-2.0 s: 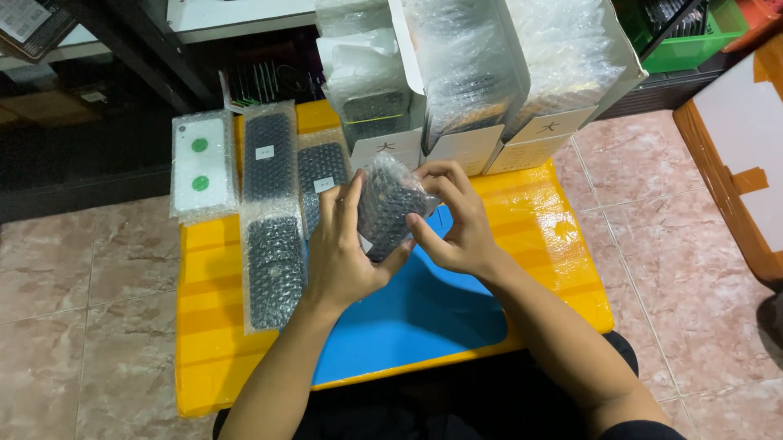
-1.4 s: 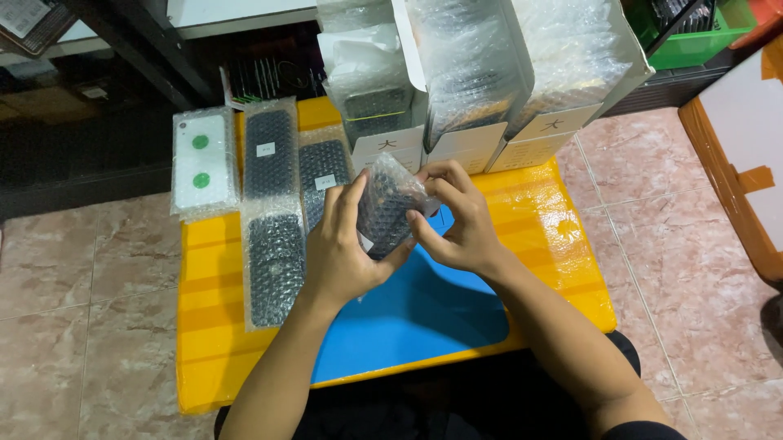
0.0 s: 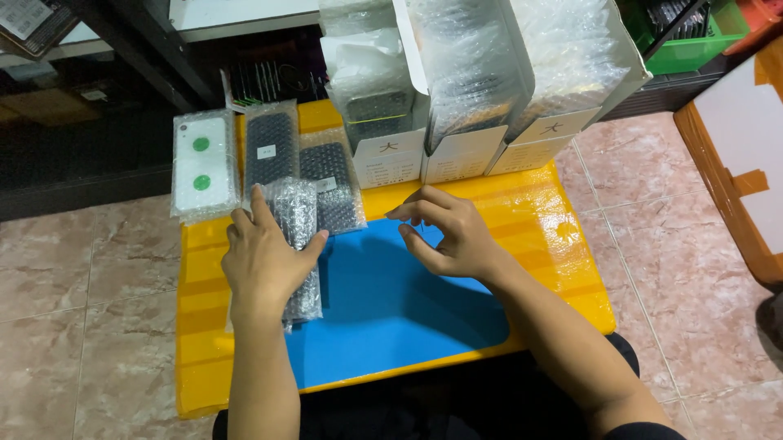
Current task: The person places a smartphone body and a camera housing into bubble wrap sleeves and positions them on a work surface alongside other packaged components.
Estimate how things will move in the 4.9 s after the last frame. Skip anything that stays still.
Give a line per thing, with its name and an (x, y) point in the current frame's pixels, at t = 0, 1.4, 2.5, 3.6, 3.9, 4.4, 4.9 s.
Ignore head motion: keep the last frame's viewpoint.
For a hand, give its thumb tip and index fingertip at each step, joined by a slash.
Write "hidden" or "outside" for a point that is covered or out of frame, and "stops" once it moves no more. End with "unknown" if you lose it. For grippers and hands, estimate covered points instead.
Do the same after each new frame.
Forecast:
black phone back housing: (294, 244) (276, 261) (286, 262) (286, 271) (270, 272) (275, 271) (255, 271)
bubble wrap sleeve with white label: (294, 244) (277, 261) (287, 262) (286, 270) (268, 272) (272, 271) (254, 270)
left hand: (325, 234)/(251, 190) (297, 245)/(247, 199) (309, 234)/(253, 196) (304, 235)/(265, 209) (295, 230)/(251, 201) (300, 222)/(251, 195) (353, 224)/(309, 184)
right hand: (401, 226)/(394, 223) (390, 241)/(384, 243) (386, 249)/(384, 243) (383, 251)/(385, 244) stops

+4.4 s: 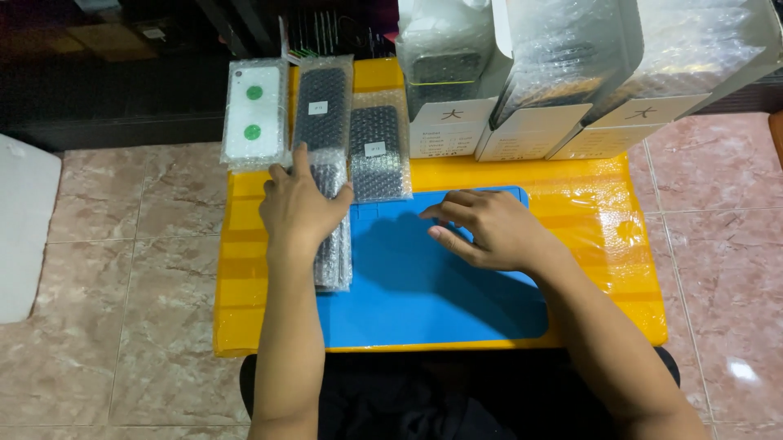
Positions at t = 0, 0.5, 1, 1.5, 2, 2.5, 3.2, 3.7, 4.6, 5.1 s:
black phone back housing: (328, 232) (310, 227) stops
bubble wrap sleeve with white label: (328, 232) (311, 224) stops
phone housing with blue circle: (376, 152) (376, 152) (378, 141) (344, 145) (438, 180) (469, 192) (449, 214) (451, 218) (470, 209) (543, 155)
clear bubble wrap sleeve: (376, 147) (376, 147) (379, 136) (345, 140) (448, 170) (480, 177) (461, 204) (461, 213) (479, 205) (474, 204)
left hand: (347, 186)/(301, 151) (400, 195)/(360, 147) (414, 187)/(378, 161) (324, 169)/(333, 149) (340, 204)/(362, 208) (410, 201)/(405, 155) (457, 261)/(450, 165) (442, 258)/(463, 184) (454, 251)/(468, 172) (451, 256)/(463, 175)
right hand: (430, 227)/(427, 220) (426, 226)/(426, 218) (426, 226)/(425, 216) (427, 221)/(423, 214) (510, 230)/(467, 194) (502, 166)/(492, 160) (534, 154)/(497, 164) (507, 194)/(499, 197) (503, 187)/(503, 184) (635, 97)/(618, 108)

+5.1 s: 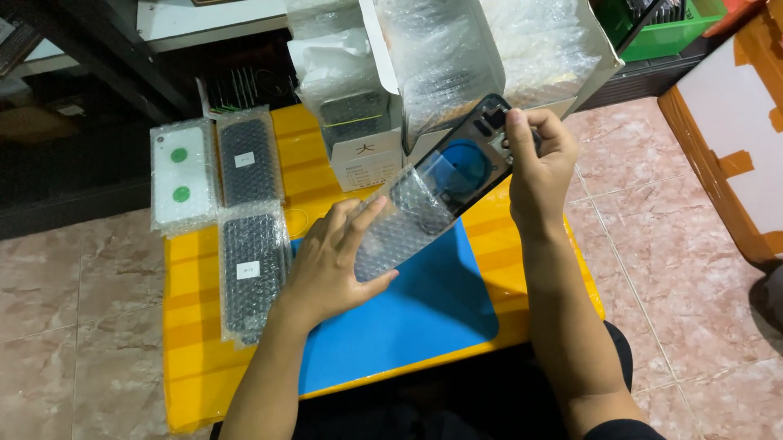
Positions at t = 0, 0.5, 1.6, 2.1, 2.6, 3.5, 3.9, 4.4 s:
phone housing with blue circle: (455, 169) (492, 153) (370, 229) (356, 220) (358, 219) (361, 221) (364, 213) (373, 196)
clear bubble wrap sleeve: (399, 225) (412, 248) (381, 280) stops
small clear parts bag: hidden (489, 165) hidden hidden hidden hidden (362, 236) (351, 209)
left hand: (392, 277)/(384, 200) (405, 299)/(395, 212) (358, 226)/(366, 199) (366, 229)/(350, 192) (365, 228)/(346, 189) (354, 231)/(347, 186) (366, 243)/(345, 186) (345, 221)/(327, 184)
right hand: (513, 108)/(504, 119) (572, 106)/(550, 106) (377, 225)/(383, 226) (372, 233)/(378, 235) (375, 230)/(378, 232) (377, 230)/(379, 229) (382, 221)/(375, 216) (393, 207)/(382, 198)

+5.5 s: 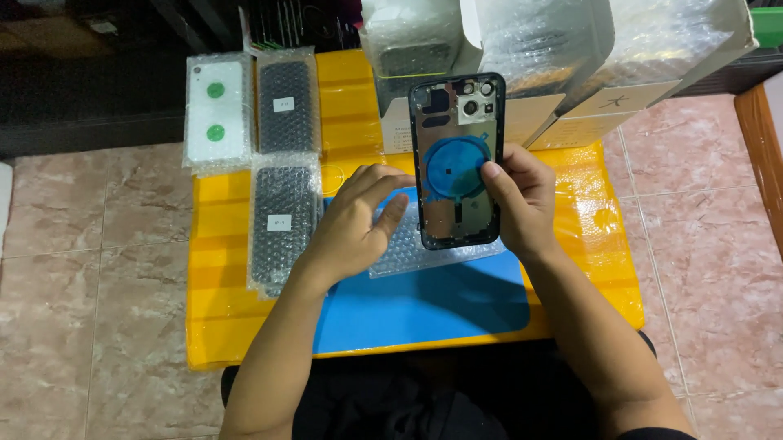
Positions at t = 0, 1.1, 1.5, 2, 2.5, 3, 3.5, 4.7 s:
phone housing with blue circle: (458, 161) (444, 161) (426, 186) (427, 203) (422, 217) (438, 240) (442, 246) (420, 216)
left hand: (405, 197)/(419, 184) (423, 242)/(428, 198) (428, 221)/(422, 146) (428, 221)/(434, 158) (427, 219)/(447, 170) (438, 233)/(442, 182) (455, 234)/(439, 187) (426, 203)/(446, 209)
right hand: (487, 160)/(468, 162) (487, 164)/(461, 157) (440, 219)/(432, 155) (425, 251)/(443, 131) (415, 266)/(426, 146) (435, 224)/(435, 168) (445, 205)/(436, 174) (413, 252)/(418, 143)

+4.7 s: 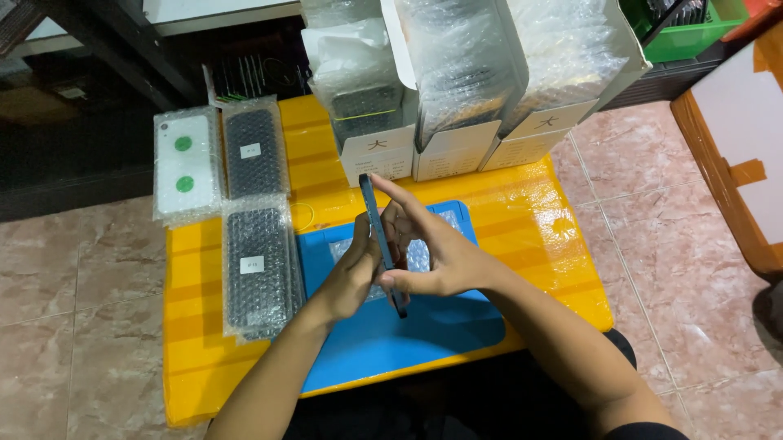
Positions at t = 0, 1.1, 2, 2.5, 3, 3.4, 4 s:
phone housing with blue circle: (383, 246) (375, 235) (377, 228) (392, 221) (386, 221) (389, 223) (360, 220)
left hand: (386, 233)/(409, 236) (373, 219)/(401, 237) (383, 222)/(404, 241) (398, 242)/(411, 266) (395, 246)/(406, 261) (407, 259)/(419, 269) (381, 256)/(370, 250)
right hand: (380, 280)/(373, 178) (389, 314)/(355, 224) (386, 305)/(363, 222) (395, 277)/(379, 197) (391, 296)/(377, 212) (410, 292)/(386, 235) (386, 254)/(380, 186)

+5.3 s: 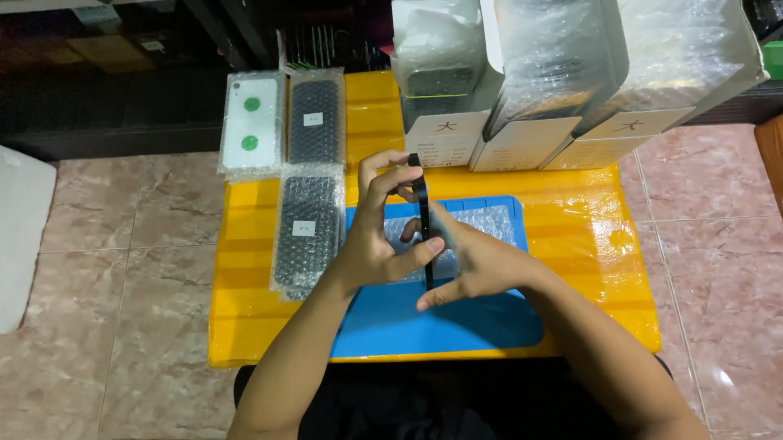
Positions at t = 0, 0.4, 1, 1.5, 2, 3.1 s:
phone housing with blue circle: (423, 221) (413, 224) (413, 253) (409, 242) (419, 208) (420, 211)
left hand: (443, 245)/(420, 173) (421, 248)/(411, 215) (411, 228)/(418, 222) (399, 237)/(416, 192) (435, 255)/(395, 140) (420, 186)/(438, 137)
right hand: (419, 308)/(406, 184) (411, 288)/(412, 179) (425, 258)/(409, 202) (423, 271)/(409, 187) (422, 299)/(418, 181) (431, 304)/(413, 259)

